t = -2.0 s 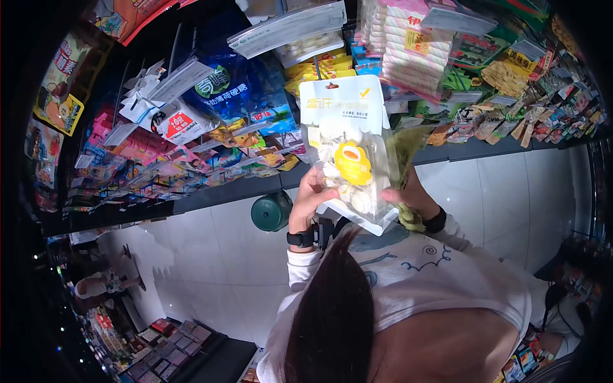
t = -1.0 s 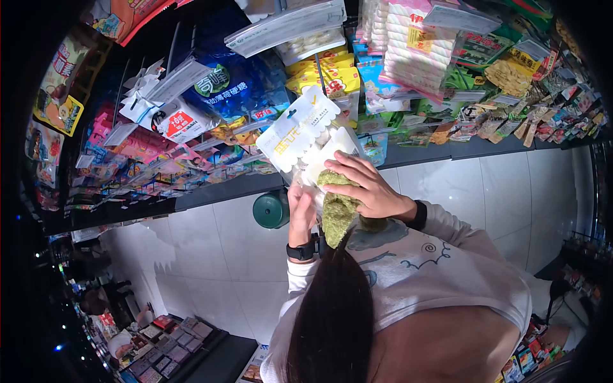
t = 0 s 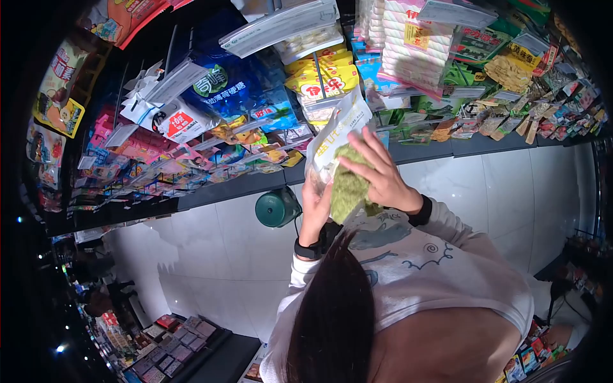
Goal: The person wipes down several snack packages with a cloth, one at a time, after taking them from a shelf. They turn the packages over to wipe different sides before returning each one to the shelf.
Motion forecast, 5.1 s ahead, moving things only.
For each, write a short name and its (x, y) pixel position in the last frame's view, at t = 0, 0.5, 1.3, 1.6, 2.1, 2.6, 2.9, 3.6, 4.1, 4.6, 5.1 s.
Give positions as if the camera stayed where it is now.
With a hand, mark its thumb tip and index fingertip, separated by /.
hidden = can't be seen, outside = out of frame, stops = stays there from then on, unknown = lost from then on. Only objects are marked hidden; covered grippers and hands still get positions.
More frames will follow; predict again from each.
white and clear candy bag with yellow label: (340, 153) (329, 150) (317, 128) (326, 113) (349, 97) (336, 60) (335, 61) (317, 27) (303, 34) stops
green cloth: (350, 185) (333, 193) (356, 194) (393, 160) (380, 151) (358, 117) (354, 122) (364, 103) (412, 92) outside (353, 10)
left hand: (335, 179)/(327, 160) (315, 175)/(314, 158) (302, 146)/(317, 129) (315, 135)/(326, 116) (334, 84)/(311, 58) (323, 50)/(301, 19) (325, 50)/(302, 17) (319, 24)/outside (315, 78)/outside (178, 2)/outside unknown
right hand: (367, 172)/(341, 156) (356, 179)/(330, 165) (359, 187)/(353, 174) (375, 148)/(382, 138) (388, 126)/(386, 110) (367, 96)/(352, 93) (364, 100)/(355, 90) (352, 88)/(362, 72) (398, 107)/(402, 67) outside unknown

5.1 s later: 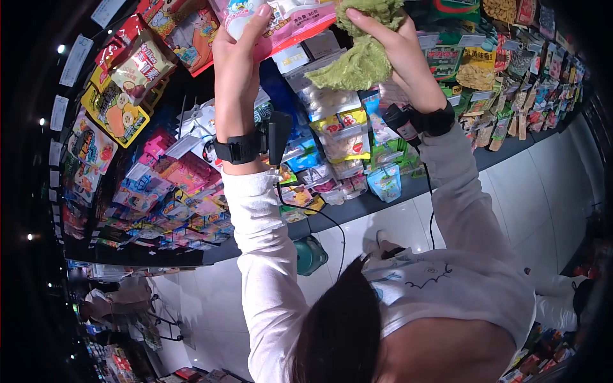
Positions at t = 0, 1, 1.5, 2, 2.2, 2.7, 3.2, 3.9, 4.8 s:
green cloth: (362, 50) (351, 36) (392, 134) (418, 161) (333, 189) (339, 192) (363, 185) (357, 190) (404, 175)
pink cartoon marshmallow bag: (283, 13) (281, 10) (291, 61) (363, 175) (344, 158) (346, 147) (326, 155) (311, 154) (324, 164)
left hand: (254, 13)/(258, 7) (263, 9)/(256, 1) (305, 123)/(289, 105) (359, 219)/(347, 204) (359, 211)/(342, 191) (364, 201)/(345, 182) (353, 203)/(330, 185) (342, 197)/(319, 184) (337, 217)/(319, 200)
right hand: (353, 14)/outside (343, 4)/outside (374, 132)/(384, 108) (406, 165)/(422, 149) (339, 204)/(337, 178) (347, 192)/(342, 178) (363, 183)/(361, 173) (350, 195)/(351, 184) (398, 171)/(391, 159)

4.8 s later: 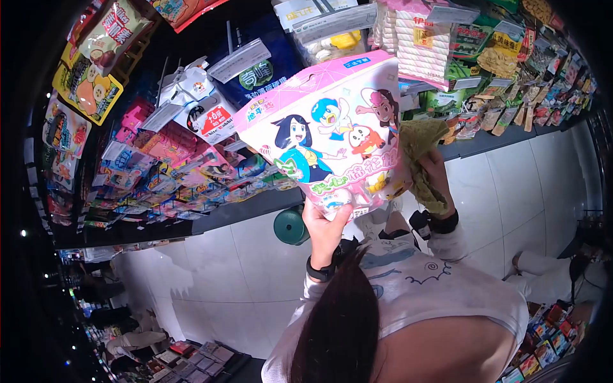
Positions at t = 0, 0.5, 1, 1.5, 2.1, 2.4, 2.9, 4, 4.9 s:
green cloth: (422, 158) (425, 178) (416, 175) (400, 209) (419, 143) (344, 209) (412, 178) (439, 138) (392, 240)
pink cartoon marshmallow bag: (334, 139) (346, 136) (349, 127) (318, 142) (320, 141) (323, 128) (324, 137) (354, 155) (344, 158)
left hand: (348, 204)/(326, 181) (356, 199)/(339, 176) (362, 199)/(310, 176) (396, 228)/(355, 176) (317, 171)/(320, 155) (317, 162)/(333, 154) (315, 165)/(329, 143) (322, 178)/(341, 155) (330, 199)/(342, 177)
right hand: (417, 153)/(409, 138) (407, 191)/(406, 157) (395, 178)/(398, 154) (370, 203)/(378, 181) (386, 163)/(390, 145) (353, 202)/(348, 191) (397, 183)/(395, 158) (419, 167)/(415, 143) (402, 239)/(393, 238)

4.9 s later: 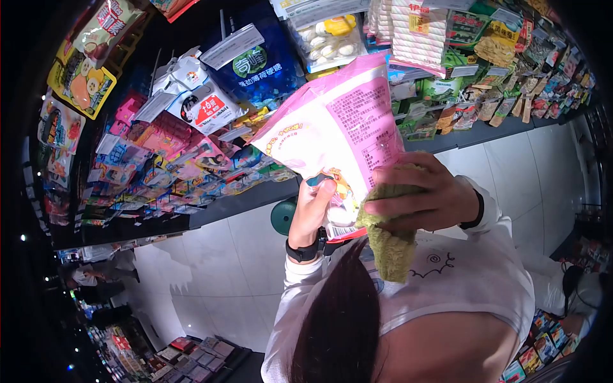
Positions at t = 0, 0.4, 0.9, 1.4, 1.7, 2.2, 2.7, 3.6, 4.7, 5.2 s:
green cloth: (391, 225) (414, 191) (433, 209) (453, 144) (441, 102) (455, 140) (468, 170) (461, 119) (480, 177) (474, 185)
pink cartoon marshmallow bag: (340, 142) (343, 157) (343, 156) (360, 140) (359, 140) (361, 133) (360, 127) (372, 145) (378, 138) (371, 140)
left hand: (326, 184)/(338, 162) (324, 202)/(336, 176) (321, 199)/(332, 172) (328, 175)/(346, 152) (331, 172)/(349, 147) (329, 157)/(349, 139) (327, 150)/(352, 135) (336, 168)/(358, 149) (342, 162)/(365, 145) (336, 165)/(356, 145)
right hand: (401, 224)/(392, 223) (406, 197)/(395, 185) (411, 212)/(403, 195) (416, 154)/(414, 120) (415, 129)/(413, 109) (421, 150)/(420, 114) (455, 171)/(434, 150) (431, 139)/(436, 112) (440, 180)/(436, 148) (448, 193)/(438, 167)

